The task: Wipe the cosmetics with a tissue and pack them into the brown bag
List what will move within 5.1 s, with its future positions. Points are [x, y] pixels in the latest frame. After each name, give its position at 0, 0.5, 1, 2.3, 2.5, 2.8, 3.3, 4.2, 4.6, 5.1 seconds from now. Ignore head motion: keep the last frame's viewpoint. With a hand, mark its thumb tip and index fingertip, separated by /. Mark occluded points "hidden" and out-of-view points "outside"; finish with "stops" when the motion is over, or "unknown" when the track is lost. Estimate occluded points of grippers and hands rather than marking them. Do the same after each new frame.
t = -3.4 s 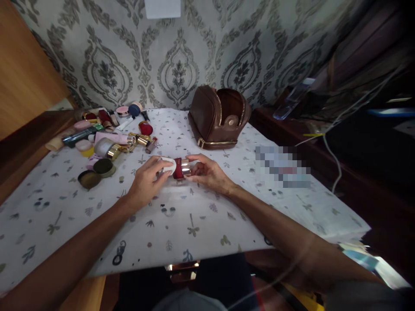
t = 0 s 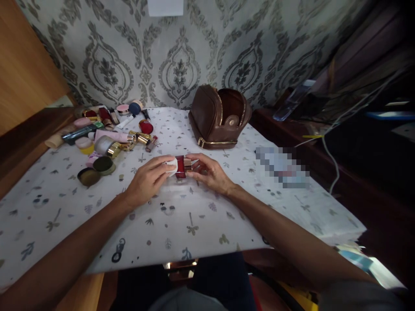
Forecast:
left hand: [170, 171]/[177, 170] [170, 167]/[176, 164] [176, 171]/[182, 170] [177, 170]/[183, 169] [179, 172]/[186, 172] [178, 172]/[185, 172] [173, 167]/[179, 166] [179, 172]/[184, 171] [177, 169]/[181, 170] [174, 167]/[179, 167]
right hand: [187, 174]/[184, 157] [187, 175]/[186, 151] [186, 176]/[185, 155] [186, 171]/[188, 159] [186, 169]/[188, 161] [187, 167]/[187, 162] [188, 169]/[188, 154] [187, 165]/[189, 158] [186, 161]/[188, 161] [185, 170]/[187, 154]

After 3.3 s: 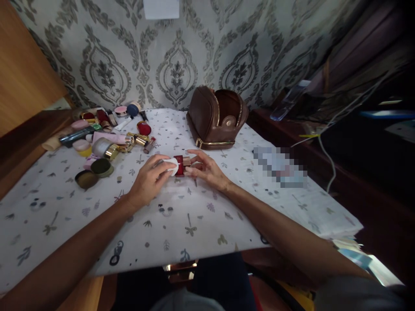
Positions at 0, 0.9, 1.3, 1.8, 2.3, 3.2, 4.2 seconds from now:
white tissue: [172, 165] [176, 164] [175, 165] [171, 164] [172, 163] [173, 173] [173, 179]
left hand: [171, 169]/[176, 167] [177, 173]/[181, 172] [174, 170]/[179, 171] [171, 169]/[176, 168] [172, 168]/[177, 166] [172, 174]/[178, 175] [175, 176]/[175, 177]
right hand: [186, 170]/[186, 155] [184, 166]/[186, 159] [183, 162]/[186, 162] [183, 171]/[184, 155] [183, 173]/[188, 159] [186, 177]/[191, 162] [185, 183]/[188, 163]

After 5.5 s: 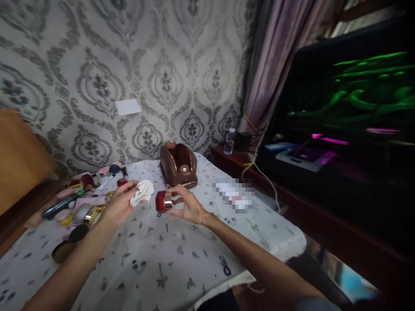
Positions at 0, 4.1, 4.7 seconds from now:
white tissue: [143, 192] [67, 198] [122, 214]
frosted jar with gold lid: [88, 213] [80, 208] [133, 232]
left hand: [146, 187]/[142, 185] [88, 201]/[81, 201] [125, 211]/[126, 221]
right hand: [165, 213]/[166, 193] [129, 229]/[125, 230] [130, 249]/[131, 220]

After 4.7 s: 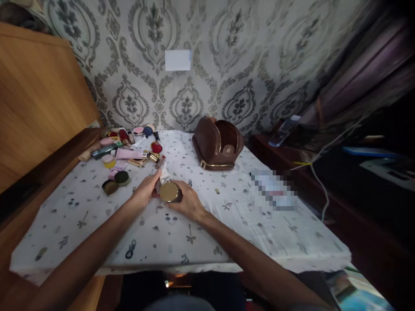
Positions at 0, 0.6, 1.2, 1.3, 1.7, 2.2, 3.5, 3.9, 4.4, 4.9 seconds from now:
white tissue: [163, 175] [167, 180] [172, 182] [172, 182] [166, 183] [166, 182] [171, 181] [175, 183] [176, 186] [178, 188]
frosted jar with gold lid: [170, 193] [174, 190] [177, 189] [177, 190] [178, 189] [177, 190] [176, 192] [177, 192] [178, 192] [181, 189]
left hand: [168, 173]/[165, 182] [165, 181]/[168, 177] [168, 186]/[173, 182] [170, 186]/[172, 183] [168, 182]/[168, 181] [168, 182]/[169, 179] [169, 183]/[173, 183] [171, 185]/[176, 188] [170, 189]/[177, 194] [171, 191]/[177, 198]
right hand: [166, 205]/[168, 182] [169, 200]/[171, 184] [172, 202]/[171, 183] [172, 201]/[172, 182] [175, 199]/[178, 180] [174, 201]/[175, 181] [174, 203]/[173, 182] [174, 202]/[174, 182] [173, 201]/[173, 181] [172, 198]/[173, 180]

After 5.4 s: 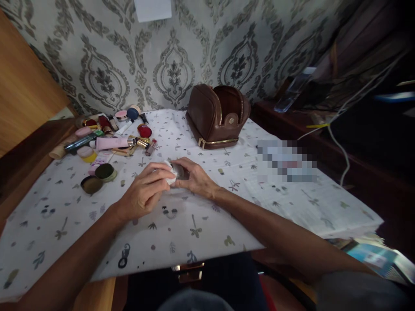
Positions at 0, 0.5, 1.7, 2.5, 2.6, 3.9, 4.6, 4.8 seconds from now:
white tissue: [170, 175] [169, 175] [160, 165] [159, 167] [157, 168] [164, 177] [163, 173] [161, 172]
left hand: [163, 184]/[170, 195] [163, 186]/[167, 198] [157, 168]/[167, 159] [156, 167]/[164, 157] [156, 167]/[162, 158] [169, 170]/[158, 169] [171, 170]/[157, 164] [169, 169]/[157, 164]
right hand: [168, 183]/[168, 164] [171, 180]/[171, 164] [170, 186]/[170, 164] [170, 188]/[169, 164] [170, 187]/[169, 164] [176, 176]/[178, 161] [173, 184]/[168, 163] [173, 185]/[168, 165]

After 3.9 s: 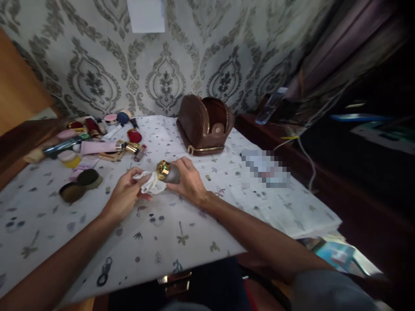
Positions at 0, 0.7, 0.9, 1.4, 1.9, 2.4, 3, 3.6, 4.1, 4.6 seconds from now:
white tissue: [152, 183] [150, 180] [149, 179] [144, 175] [148, 179] [152, 171] [158, 173] [151, 172] stops
frosted jar with gold lid: [168, 172] [164, 181] [163, 182] [163, 178] [166, 178] [166, 175] [169, 174] [162, 179] [160, 179] [159, 183]
left hand: [156, 177]/[146, 175] [158, 177]/[145, 170] [157, 176]/[145, 170] [148, 170]/[143, 168] [148, 175]/[147, 171] [150, 173]/[158, 166] [148, 179]/[164, 175] [147, 176]/[159, 168] [144, 176]/[156, 167] [142, 176]/[157, 169]
right hand: [164, 183]/[167, 167] [161, 190]/[156, 169] [161, 191]/[156, 171] [158, 193]/[158, 169] [158, 188]/[161, 171] [161, 186]/[163, 163] [165, 183]/[165, 164] [166, 189]/[166, 165] [159, 185]/[160, 176] [158, 198]/[155, 173]

